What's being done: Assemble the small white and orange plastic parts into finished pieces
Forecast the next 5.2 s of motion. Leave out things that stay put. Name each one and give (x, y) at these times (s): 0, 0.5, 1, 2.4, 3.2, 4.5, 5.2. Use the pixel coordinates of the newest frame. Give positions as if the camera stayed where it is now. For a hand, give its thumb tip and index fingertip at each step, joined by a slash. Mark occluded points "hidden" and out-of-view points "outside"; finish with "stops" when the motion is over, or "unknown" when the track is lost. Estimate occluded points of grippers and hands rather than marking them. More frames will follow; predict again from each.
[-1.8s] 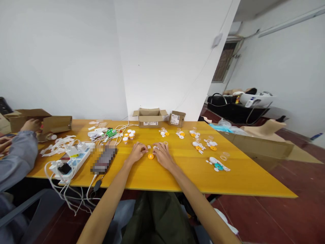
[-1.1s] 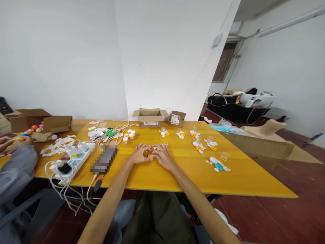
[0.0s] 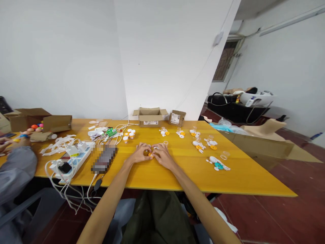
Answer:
left hand: (153, 159)/(151, 155) (153, 159)/(152, 155) (153, 158)/(152, 155) (152, 158)/(152, 154) (146, 151)/(149, 152) (149, 148)/(150, 151) (150, 152)/(152, 155)

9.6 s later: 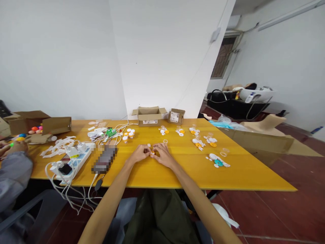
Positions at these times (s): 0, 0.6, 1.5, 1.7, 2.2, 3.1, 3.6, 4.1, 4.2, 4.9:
left hand: (150, 153)/(151, 155) (147, 149)/(149, 150) (141, 147)/(144, 149) (140, 147)/(144, 148) (145, 147)/(148, 149) (151, 151)/(152, 154) stops

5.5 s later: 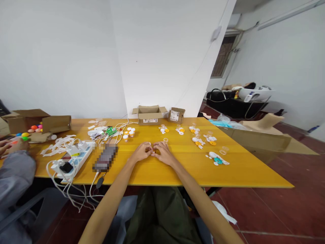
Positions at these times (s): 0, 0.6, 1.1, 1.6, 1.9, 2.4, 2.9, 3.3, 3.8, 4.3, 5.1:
left hand: (151, 152)/(153, 154) (151, 152)/(153, 154) (152, 151)/(153, 154) (151, 152)/(153, 154) (149, 147)/(151, 149) (146, 146)/(151, 140) (148, 146)/(152, 145) (147, 146)/(152, 143) (153, 154)/(153, 149) stops
right hand: (151, 154)/(152, 153) (151, 154)/(152, 153) (151, 154)/(152, 153) (151, 154)/(152, 153) (151, 154)/(152, 153) (150, 154)/(151, 152) (152, 150)/(152, 148) (157, 146)/(154, 147) (157, 147)/(154, 147) (156, 147)/(152, 145) (161, 147)/(157, 147)

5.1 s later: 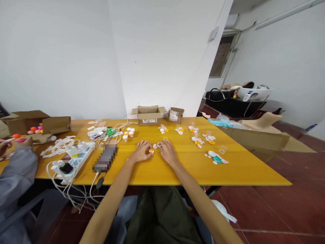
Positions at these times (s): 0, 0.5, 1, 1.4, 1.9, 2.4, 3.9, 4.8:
right hand: (160, 147)/(156, 147) (156, 143)/(158, 147) (154, 146)/(156, 147) (153, 148)/(154, 148) (155, 145)/(155, 147) (154, 146)/(154, 147) (152, 153)/(151, 148) (151, 152)/(149, 150)

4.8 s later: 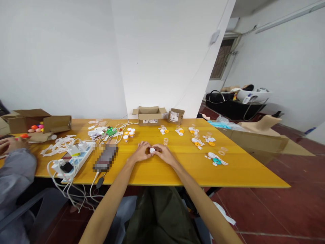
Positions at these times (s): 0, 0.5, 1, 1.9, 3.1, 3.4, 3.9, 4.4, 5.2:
small white square plastic part: hidden hidden hidden hidden (147, 146) (148, 146) (148, 146) (147, 144) (143, 140)
left hand: (153, 154)/(152, 151) (153, 154)/(152, 152) (153, 154)/(152, 152) (153, 154)/(152, 152) (146, 147)/(150, 145) (146, 147)/(150, 147) (146, 147)/(149, 147) (146, 145)/(148, 145) (143, 140)/(145, 142)
right hand: (152, 152)/(150, 150) (151, 152)/(148, 153) (151, 152)/(148, 153) (152, 152)/(149, 151) (157, 148)/(152, 148) (157, 148)/(154, 149) (158, 147)/(155, 148) stops

